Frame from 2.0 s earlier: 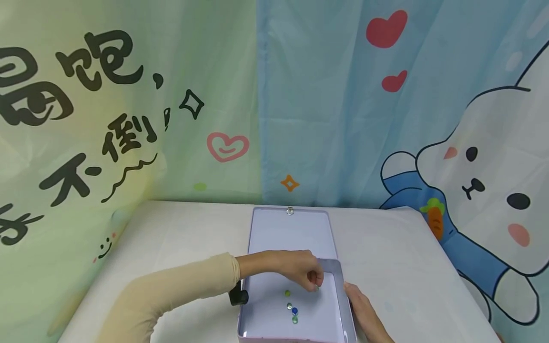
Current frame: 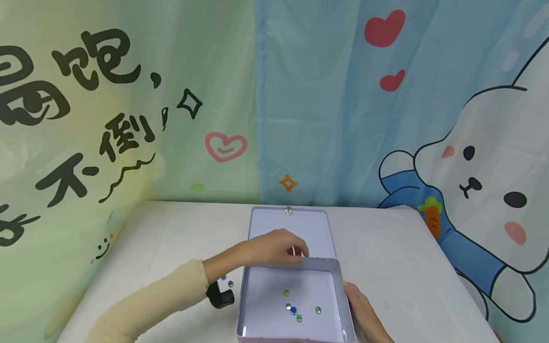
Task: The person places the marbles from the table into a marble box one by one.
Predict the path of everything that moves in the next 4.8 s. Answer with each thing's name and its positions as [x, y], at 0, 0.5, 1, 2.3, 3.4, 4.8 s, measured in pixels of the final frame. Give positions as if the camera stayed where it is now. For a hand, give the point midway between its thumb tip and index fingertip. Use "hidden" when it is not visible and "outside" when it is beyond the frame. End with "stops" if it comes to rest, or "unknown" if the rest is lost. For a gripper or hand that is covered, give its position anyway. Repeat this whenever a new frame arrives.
pale green glass marble: hidden [207, 281] [207, 281] [206, 280] [240, 271] hidden
left hand: [310, 258] [234, 250] [216, 275] [217, 277] [248, 270] [312, 277]

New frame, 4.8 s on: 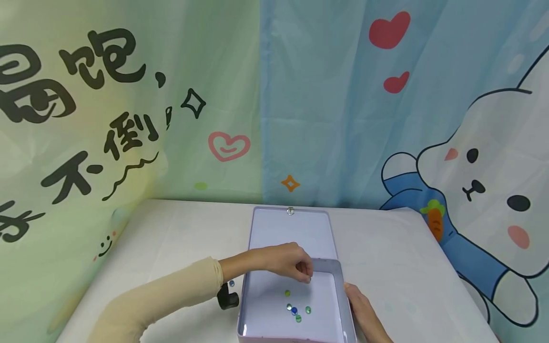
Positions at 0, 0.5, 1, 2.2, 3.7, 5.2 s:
amber glass marble: hidden hidden hidden hidden [215, 291] [238, 278]
left hand: [313, 278] [326, 288] [324, 294] [330, 284] [226, 290] [246, 277]

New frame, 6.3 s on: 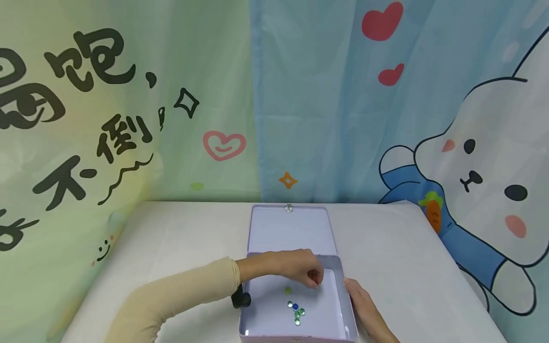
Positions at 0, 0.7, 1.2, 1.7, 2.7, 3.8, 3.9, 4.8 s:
left hand: [321, 283] [327, 293] [331, 296] [336, 288] [226, 267] [233, 274] [233, 275] [235, 267]

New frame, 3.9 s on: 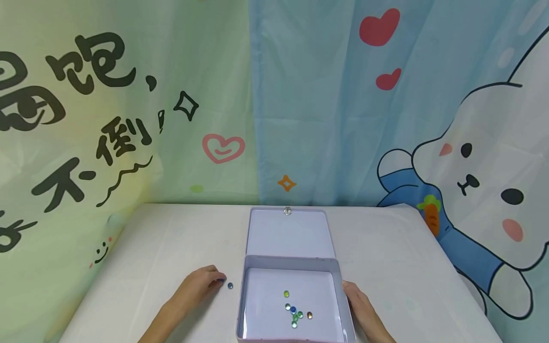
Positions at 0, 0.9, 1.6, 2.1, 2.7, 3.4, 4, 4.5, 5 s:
blue glass marble: [223, 278] [224, 271] [237, 268] [250, 263] [291, 277] hidden hidden hidden [304, 327]
left hand: [231, 277] [234, 270] [246, 267] [260, 262] [298, 277] [327, 296] [329, 301] [327, 302] [336, 296]

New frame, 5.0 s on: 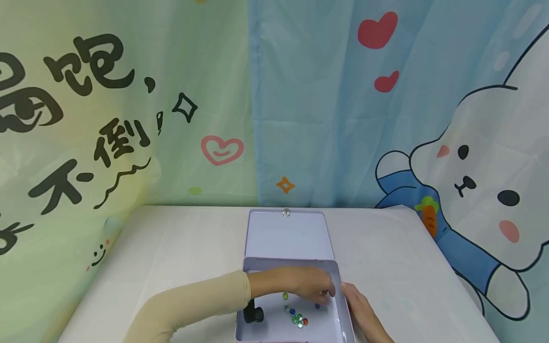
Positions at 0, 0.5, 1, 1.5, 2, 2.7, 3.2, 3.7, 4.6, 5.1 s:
teal glass marble: [229, 287] [229, 287] [229, 287] [229, 287] [229, 287] [226, 275] [234, 268] [251, 265] hidden hidden
left hand: [335, 298] [301, 263] [244, 266] [242, 283] [241, 286] [237, 275] [243, 265] [259, 263] [315, 284] [329, 289]

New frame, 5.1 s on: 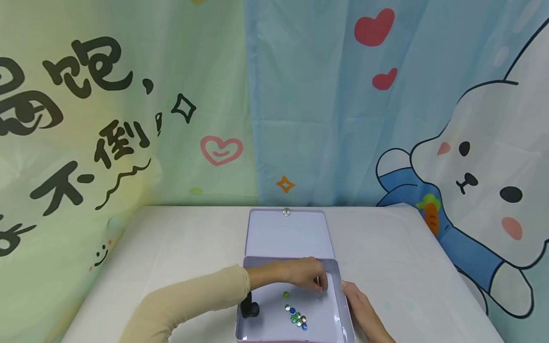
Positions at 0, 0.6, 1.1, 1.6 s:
left hand: [329, 288] [329, 293] [328, 296] [340, 288]

